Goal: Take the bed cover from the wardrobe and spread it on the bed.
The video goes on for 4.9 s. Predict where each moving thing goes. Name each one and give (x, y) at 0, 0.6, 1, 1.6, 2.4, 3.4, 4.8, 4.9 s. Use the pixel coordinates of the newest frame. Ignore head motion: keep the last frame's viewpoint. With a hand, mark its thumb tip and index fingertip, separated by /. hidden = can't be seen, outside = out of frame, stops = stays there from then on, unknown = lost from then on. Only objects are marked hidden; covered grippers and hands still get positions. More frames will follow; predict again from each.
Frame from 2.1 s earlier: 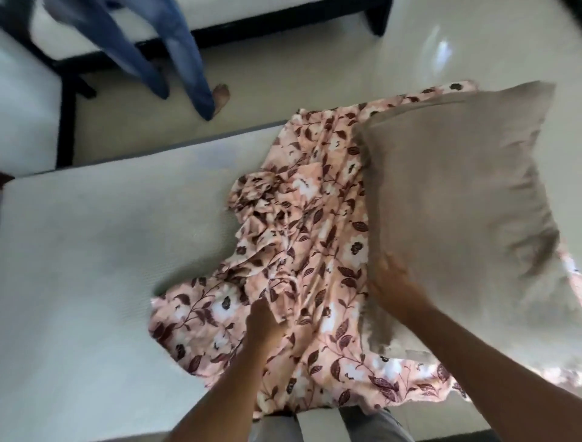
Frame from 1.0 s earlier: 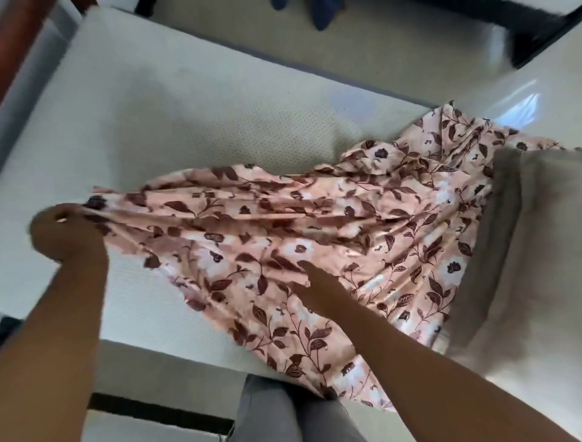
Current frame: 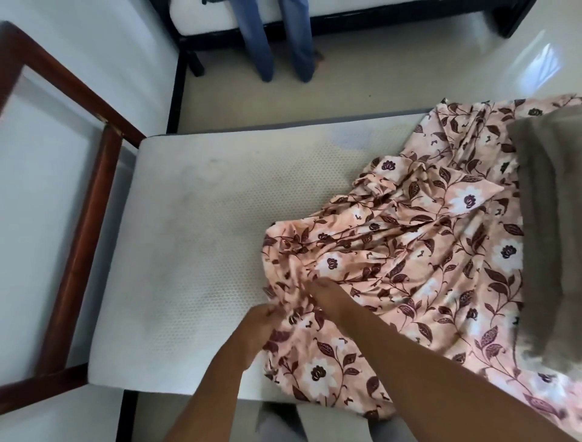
pink floral bed cover: (414, 264) (249, 277) (241, 265) (231, 240) (165, 242) (191, 201) (204, 241) (205, 245)
left hand: (286, 308)/(291, 316) (132, 263)/(134, 286) (81, 232)/(100, 231) (93, 308)/(100, 303) (83, 218)/(89, 226) (78, 166)/(64, 152) (116, 325)/(139, 329) (95, 332)/(113, 337)
right hand: (300, 279)/(304, 289) (110, 306)/(95, 289) (123, 315)/(120, 312) (120, 254)/(141, 254) (15, 250)/(35, 258) (123, 235)/(142, 221) (124, 346)/(126, 356) (123, 350)/(129, 350)

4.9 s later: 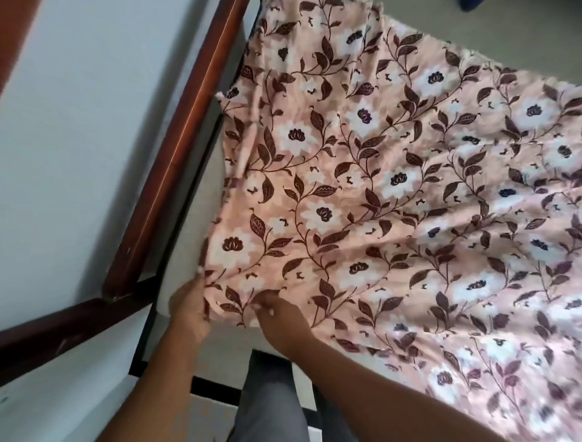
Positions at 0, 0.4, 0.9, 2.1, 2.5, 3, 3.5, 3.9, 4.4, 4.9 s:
pink floral bed cover: (414, 210) (399, 216) (397, 233) (395, 258) (397, 253) (365, 231) (328, 214) (305, 215) (295, 214) (289, 218)
left hand: (210, 266)/(221, 275) (162, 280)/(156, 281) (201, 317)/(192, 327) (163, 326)/(139, 332) (181, 309)/(144, 323) (200, 296)/(173, 299) (150, 319)/(148, 323) (154, 330)/(147, 330) (162, 309)/(161, 303) (160, 312)/(164, 311)
right hand: (257, 306)/(253, 303) (301, 336)/(312, 311) (345, 353)/(335, 344) (358, 407)/(351, 404) (330, 383)/(332, 372) (332, 347)/(342, 331) (299, 316)/(302, 301) (232, 297)/(227, 275) (198, 284)/(159, 264) (190, 292)/(160, 270)

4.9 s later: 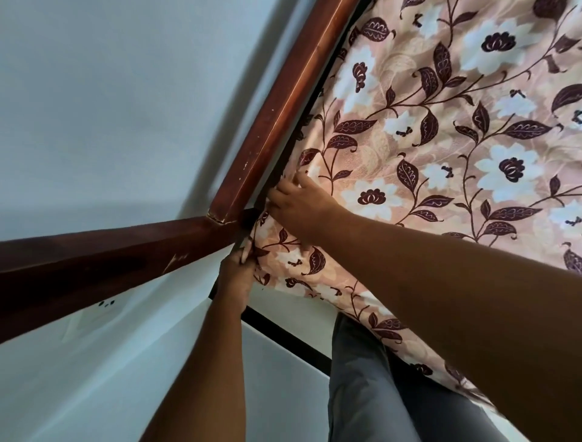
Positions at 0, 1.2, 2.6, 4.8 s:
pink floral bed cover: (455, 164) (421, 172) (412, 183) (395, 270)
left hand: (257, 249)/(259, 249) (250, 262)/(245, 264) (248, 244)/(260, 239) (278, 250)/(290, 246)
right hand: (298, 236)/(267, 201) (277, 226)/(274, 212) (275, 244)/(268, 219) (249, 266)/(261, 252)

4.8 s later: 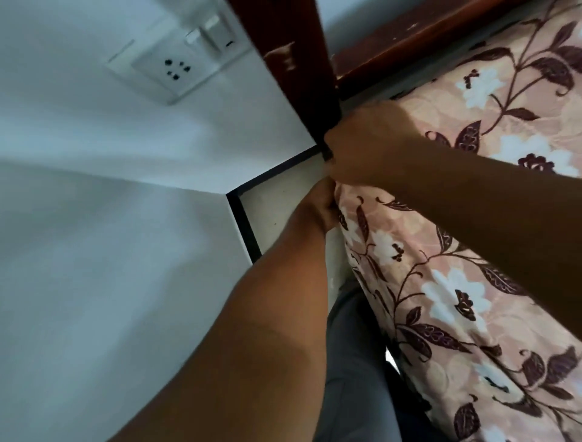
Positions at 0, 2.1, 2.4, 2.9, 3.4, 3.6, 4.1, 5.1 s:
pink floral bed cover: (473, 264) (539, 217) (555, 226) (571, 234) outside outside outside hidden
left hand: (345, 176)/(361, 179) (367, 229)/(388, 230) (357, 213)/(402, 226) (353, 237)/(354, 241) (428, 203)/(428, 157) (417, 205)/(403, 161) (454, 180)/(451, 129) unknown
right hand: (324, 157)/(344, 153) (369, 226)/(364, 186) (404, 284)/(419, 241) (407, 288)/(416, 246) (371, 297)/(402, 251) (401, 288)/(415, 247) (438, 226)/(494, 176) unknown

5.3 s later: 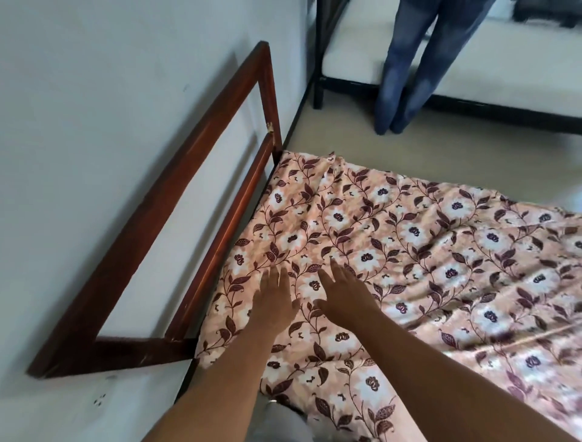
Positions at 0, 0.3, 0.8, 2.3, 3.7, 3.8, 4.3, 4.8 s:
pink floral bed cover: (409, 283) (389, 266) (365, 225) (320, 205) (317, 194) (319, 193) (321, 199) (324, 202)
left hand: (300, 296)/(282, 265) (280, 284)/(265, 257) (265, 247)/(250, 225) (301, 205)/(286, 178) (299, 200)/(285, 170) (300, 199)/(285, 170) (299, 201)/(284, 173) (298, 203)/(285, 177)
right hand: (315, 298)/(322, 265) (298, 276)/(306, 249) (283, 226)/(288, 207) (302, 161)/(299, 161) (298, 157)/(307, 157) (298, 157)/(307, 157) (296, 160)/(305, 158) (297, 164)/(304, 162)

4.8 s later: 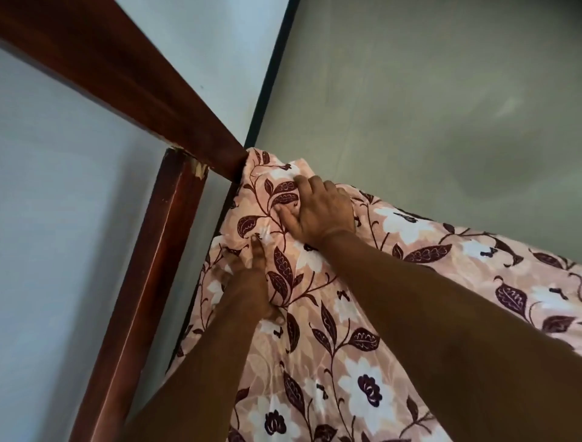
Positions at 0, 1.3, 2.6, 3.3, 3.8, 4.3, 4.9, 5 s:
pink floral bed cover: (346, 337) (403, 288) (328, 339) (426, 327) (445, 335) (432, 336) (430, 322) (427, 317)
left hand: (283, 318)/(252, 234) (286, 320)/(242, 233) (285, 311)/(240, 233) (329, 284)/(263, 247) (317, 282)/(260, 251) (315, 271)/(268, 246) (279, 199)/(238, 205) (265, 189)/(233, 206)
right hand: (280, 201)/(302, 179) (280, 250)/(271, 201) (364, 255)/(308, 232) (377, 237)/(321, 227) (384, 237)/(324, 217) (339, 184)/(327, 165) (309, 146)/(302, 148) (301, 150)/(298, 151)

